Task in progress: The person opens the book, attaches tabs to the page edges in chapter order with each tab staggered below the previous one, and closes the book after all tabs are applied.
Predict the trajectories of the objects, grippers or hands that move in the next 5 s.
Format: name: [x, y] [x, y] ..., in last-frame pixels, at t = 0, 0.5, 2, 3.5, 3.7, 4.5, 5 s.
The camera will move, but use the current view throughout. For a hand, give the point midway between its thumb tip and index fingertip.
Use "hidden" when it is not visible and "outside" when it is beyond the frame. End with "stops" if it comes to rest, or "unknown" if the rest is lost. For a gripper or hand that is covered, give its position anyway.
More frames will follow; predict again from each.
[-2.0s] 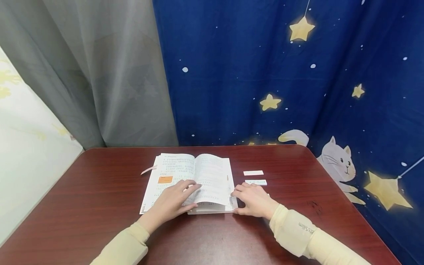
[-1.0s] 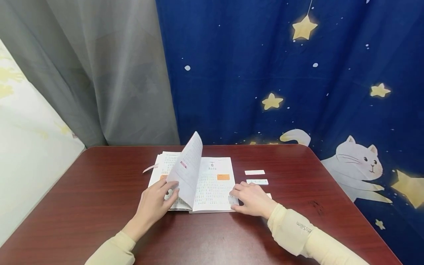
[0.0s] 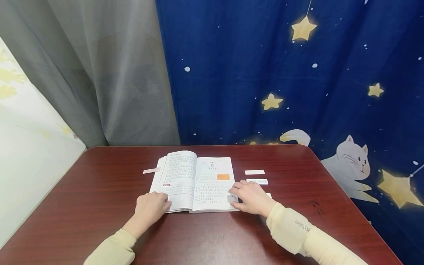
left hand: [160, 205] [174, 193] [165, 200] stops
right hand: [227, 199] [225, 194] [185, 174] [184, 195] [184, 200] [183, 202] [196, 192]

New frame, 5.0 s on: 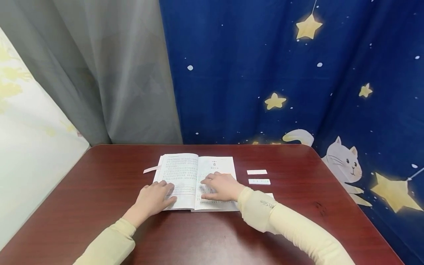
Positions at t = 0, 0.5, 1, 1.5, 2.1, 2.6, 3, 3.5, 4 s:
blue sticky tab pad: [259, 181] [259, 181] [259, 181] [259, 181] [260, 182] [260, 181] [258, 181] [250, 178] [234, 178]
left hand: [170, 194] [201, 177] [239, 178] [247, 181] [247, 183] [247, 182] [245, 181] [237, 180] [220, 181]
right hand: [198, 191] [236, 180] [262, 179] [263, 181] [262, 183] [261, 183] [259, 183] [251, 180] [236, 180]

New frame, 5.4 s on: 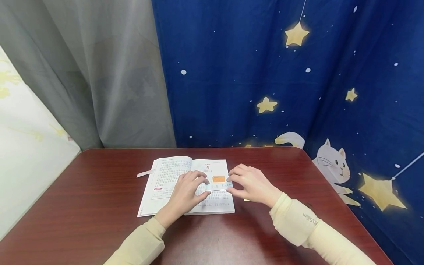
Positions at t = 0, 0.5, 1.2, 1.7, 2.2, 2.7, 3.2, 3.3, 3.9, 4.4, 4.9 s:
blue sticky tab pad: [219, 186] [218, 187] [217, 188] [215, 188] [216, 186] [215, 186] [221, 185] [224, 184] [247, 177] [256, 181] [256, 186]
single blue sticky tab: hidden hidden [219, 185] [216, 187] [218, 185] [218, 188] [223, 181] [227, 178] [255, 170] [263, 170] [262, 171]
left hand: [205, 189] [205, 189] [204, 190] [206, 190] [205, 189] [206, 189] [209, 187] [211, 187] [234, 180] [245, 182] [242, 187]
right hand: [224, 187] [225, 186] [222, 189] [220, 194] [222, 190] [221, 193] [231, 182] [235, 179] [263, 172] [271, 172] [270, 173]

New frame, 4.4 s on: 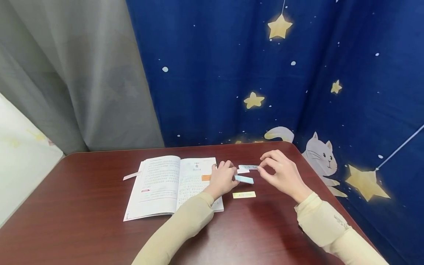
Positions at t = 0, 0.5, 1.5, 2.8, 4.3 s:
single blue sticky tab: [249, 167] [248, 168] [226, 164] [224, 174] [224, 177]
left hand: [233, 180] [230, 185] [198, 165] [207, 175] [212, 184]
right hand: [257, 170] [256, 170] [232, 164] [228, 173] [230, 175]

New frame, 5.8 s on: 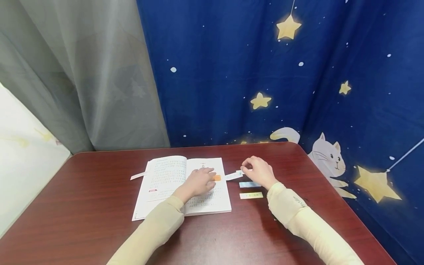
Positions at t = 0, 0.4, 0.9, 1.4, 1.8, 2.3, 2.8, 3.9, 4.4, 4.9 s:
left hand: [212, 179] [203, 182] [200, 195] [197, 209] [196, 209] [194, 208] [195, 208] [196, 206] [187, 202] [166, 195]
right hand: [238, 168] [235, 167] [222, 189] [219, 209] [219, 208] [219, 208] [220, 204] [226, 191] [225, 195] [222, 200]

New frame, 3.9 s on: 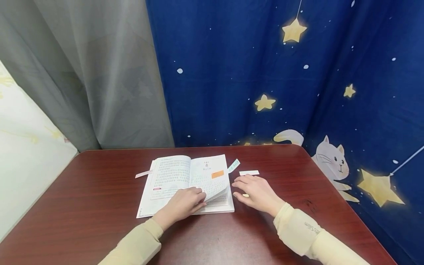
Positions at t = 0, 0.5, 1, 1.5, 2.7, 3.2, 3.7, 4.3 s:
left hand: [200, 205] [191, 200] [171, 193] [148, 204] [196, 205] [198, 207] [194, 203] [191, 193]
right hand: [230, 191] [228, 195] [225, 199] [225, 204] stops

